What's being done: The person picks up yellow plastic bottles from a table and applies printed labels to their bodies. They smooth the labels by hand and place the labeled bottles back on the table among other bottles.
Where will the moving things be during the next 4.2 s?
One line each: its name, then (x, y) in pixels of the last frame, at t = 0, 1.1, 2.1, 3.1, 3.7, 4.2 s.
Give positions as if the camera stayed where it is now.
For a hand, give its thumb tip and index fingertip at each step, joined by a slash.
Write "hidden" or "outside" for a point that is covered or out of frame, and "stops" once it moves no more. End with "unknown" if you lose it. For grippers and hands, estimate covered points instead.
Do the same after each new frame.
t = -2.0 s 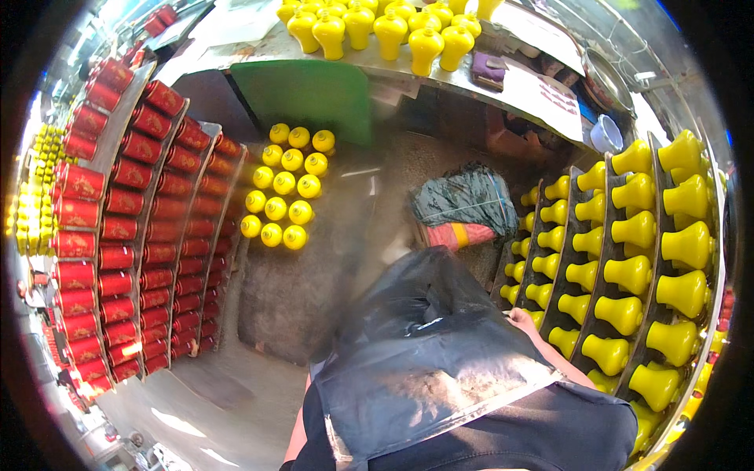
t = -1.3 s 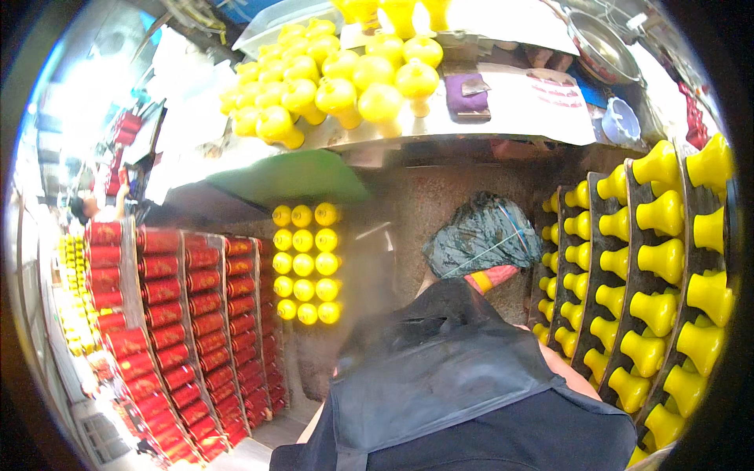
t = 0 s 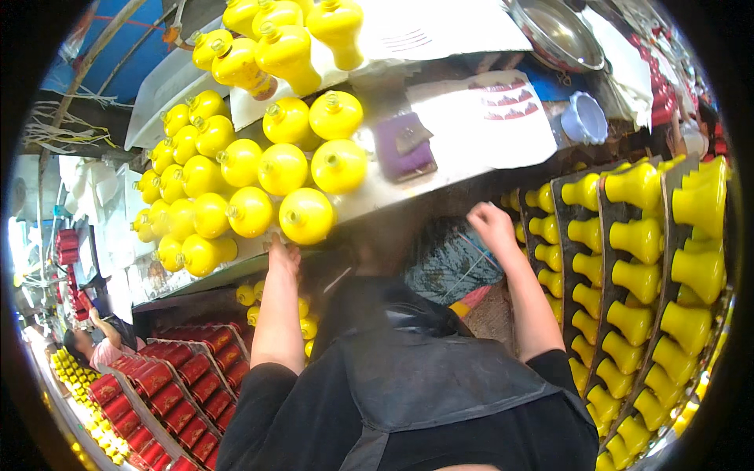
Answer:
left hand: (274, 233)/(285, 240) (296, 220)/(312, 222) (295, 227)/(305, 227) (278, 232)/(288, 217) (272, 232)/(276, 223) (360, 288)/(355, 283)
right hand: (470, 218)/(474, 217) (435, 184)/(448, 173) (438, 181)/(451, 170) (437, 180)/(447, 170) (419, 162)/(431, 154) (404, 136)/(395, 118)

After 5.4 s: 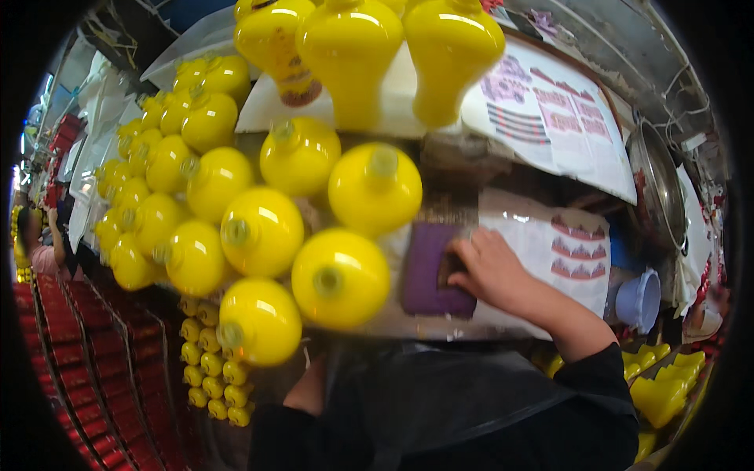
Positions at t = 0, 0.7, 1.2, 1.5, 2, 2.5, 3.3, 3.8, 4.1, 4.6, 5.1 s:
yellow vase-shaped bottle: (341, 278) (341, 278) (341, 278) (336, 276) (370, 324) (420, 337) (420, 323) (428, 321) (424, 325) (428, 328) (417, 328)
yellow vase-shaped bottle: (259, 320) (259, 320) (259, 320) (259, 320) (263, 318) (169, 326) (169, 283) (164, 294) stops
yellow vase-shaped bottle: (198, 257) (198, 257) (198, 257) (198, 257) (198, 257) (198, 257) (198, 257) (198, 257) (198, 257) (216, 235) (219, 219)
flat brown scraper: (449, 268) (510, 279) (471, 302) (401, 317) (442, 370) (482, 375) (476, 359) (486, 357) (484, 362) (485, 368) (474, 367)
left hand: (322, 302)/(322, 294) (335, 290)/(334, 280) (358, 294)/(359, 284) (343, 313)/(345, 303) (312, 298)/(260, 283) (220, 298)/(198, 289) (219, 274)/(178, 273) (201, 315)/(163, 307) (214, 290)/(159, 297) (253, 245)/(229, 243) (261, 225)/(230, 232)
right hand: (455, 280)/(453, 251) (519, 251)/(504, 242) (447, 224)/(450, 198) (338, 250)/(360, 219) (403, 294)/(420, 271) (461, 313)/(470, 296) (470, 297)/(476, 273) (477, 295)/(482, 275) (475, 300)/(479, 282) (472, 308)/(478, 291) (459, 312)/(465, 296)

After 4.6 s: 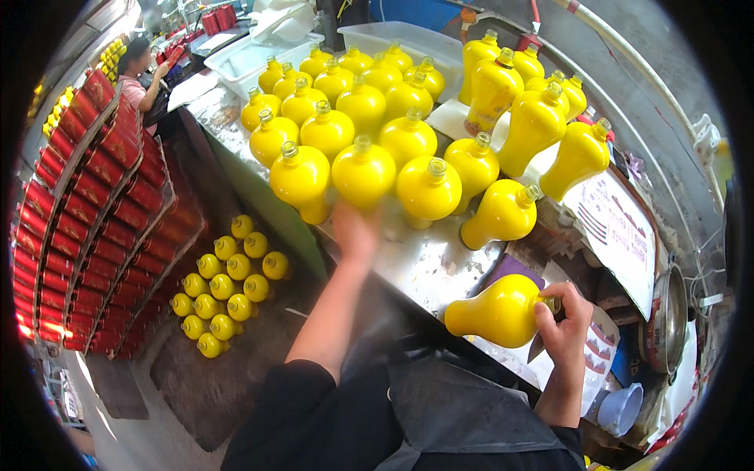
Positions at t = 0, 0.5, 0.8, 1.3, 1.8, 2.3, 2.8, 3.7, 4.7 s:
yellow vase-shaped bottle: (502, 312) (490, 312) (492, 314) (492, 314) (533, 301) (555, 267) (531, 262) (528, 265) (511, 257)
yellow vase-shaped bottle: (300, 180) (300, 180) (300, 180) (309, 179) (318, 183) stops
yellow vase-shaped bottle: (363, 175) (369, 167) (370, 165) stops
flat brown scraper: (537, 346) (527, 347) (529, 347) (529, 350) (573, 339) (597, 273) (540, 311) (566, 323) (657, 368)
left hand: (380, 203)/(361, 189) (388, 196)/(356, 185) (375, 209)/(347, 190) (335, 206)/(300, 195) (362, 237)/(336, 214) (564, 277)/(548, 223) (532, 274)/(519, 238) (526, 278)/(514, 241) (509, 274)/(502, 237)
right hand: (538, 306)/(544, 297) (525, 310)/(532, 301) (529, 310)/(535, 301) (530, 310)/(536, 301) (574, 291)/(576, 285) (599, 220)/(590, 217) (553, 265)/(563, 252) (575, 281)/(588, 264) (679, 340)/(679, 343)

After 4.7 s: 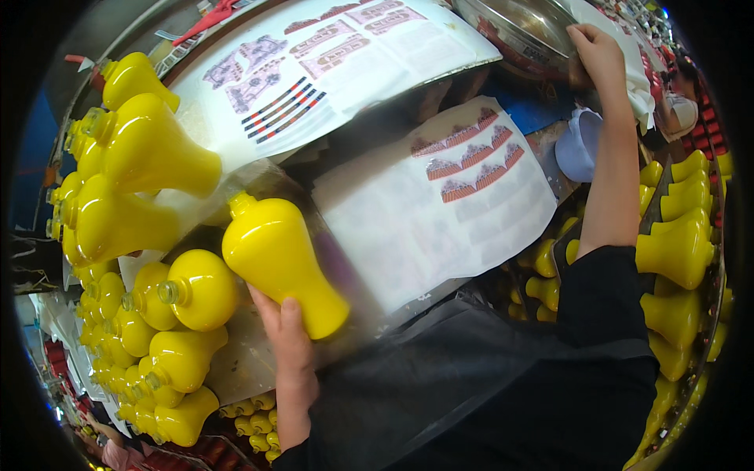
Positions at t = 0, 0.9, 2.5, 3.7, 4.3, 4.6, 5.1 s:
flat brown scraper: (577, 73) (532, 207) (511, 285) (424, 329) (439, 339) (435, 324) (418, 300)
red and blue patterned label strip: (483, 178) (483, 178) (483, 245) (331, 320) (311, 368) (303, 345) (307, 323)
left hand: (290, 296)/(253, 263) (284, 285)/(242, 255) (343, 315)/(296, 297) (339, 311)/(326, 304) (278, 356)/(269, 346) (280, 336)/(272, 327) (297, 322)/(272, 308)
right hand: (568, 24)/(569, 25) (515, 161)/(509, 153) (485, 246)/(482, 245) (375, 310)/(345, 269) (381, 340)/(369, 329) (374, 315)/(352, 295) (361, 284)/(343, 263)

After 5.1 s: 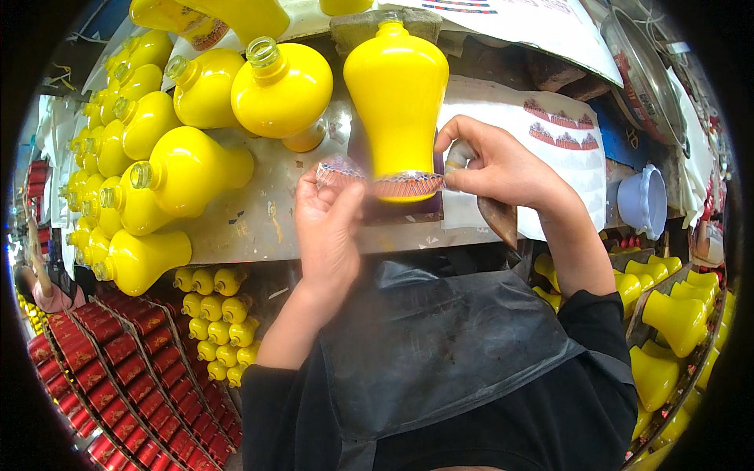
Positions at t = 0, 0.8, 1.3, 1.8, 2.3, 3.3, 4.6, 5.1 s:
flat brown scraper: (498, 219) (465, 208) (481, 140) (475, 102) (476, 220) (465, 225) (437, 167) (445, 168)
red and blue patterned label strip: (383, 184) (408, 185) (417, 188) (420, 194) (413, 190) (408, 187) stops
left hand: (356, 186)/(329, 163) (390, 182)/(327, 136) (399, 179)/(359, 117) (403, 173)/(355, 117) (373, 160)/(354, 114) (391, 171)/(354, 117) (400, 190)/(360, 121) (366, 174)/(361, 123)
right hand: (452, 176)/(442, 148) (432, 159)/(448, 115) (468, 76)/(448, 53) (449, 50)/(401, 22) (434, 156)/(430, 121) (424, 179)/(428, 132) (450, 171)/(441, 137) (458, 177)/(455, 152)

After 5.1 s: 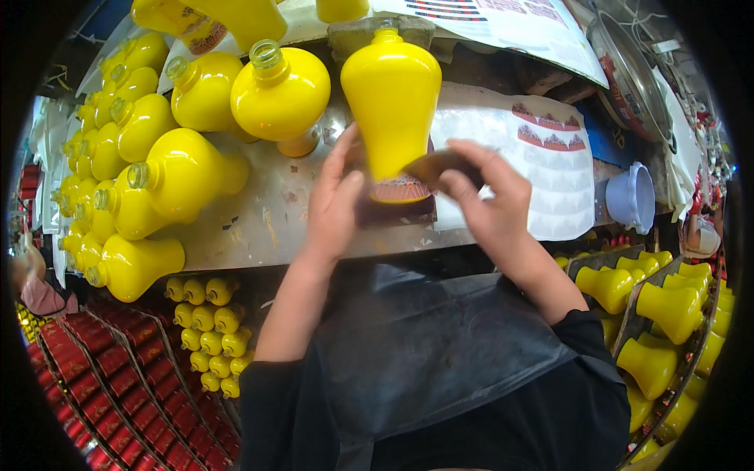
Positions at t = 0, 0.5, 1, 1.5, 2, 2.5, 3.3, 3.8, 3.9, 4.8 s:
flat brown scraper: (438, 170) (437, 253) (435, 258) (432, 264) (423, 266) (445, 234) (433, 227) (463, 191) (462, 162) (457, 173)
red and blue patterned label strip: (398, 190) (383, 187) (401, 186) stops
left hand: (361, 178)/(355, 128) (340, 179)/(327, 136) (363, 213)/(373, 183) (377, 223)/(370, 177) (380, 225)/(370, 180) (381, 173)/(341, 123) (386, 168)/(356, 121) (392, 178)/(352, 124) (397, 187)/(353, 128) (390, 200)/(360, 145)
right hand: (451, 179)/(448, 154) (427, 200)/(408, 171) (435, 210)/(410, 177) (433, 216)/(430, 168) (424, 224)/(429, 171) (432, 177)/(438, 131) (403, 167)/(416, 115) (459, 133)/(438, 122) (463, 146)/(448, 131) (407, 189)/(360, 155)

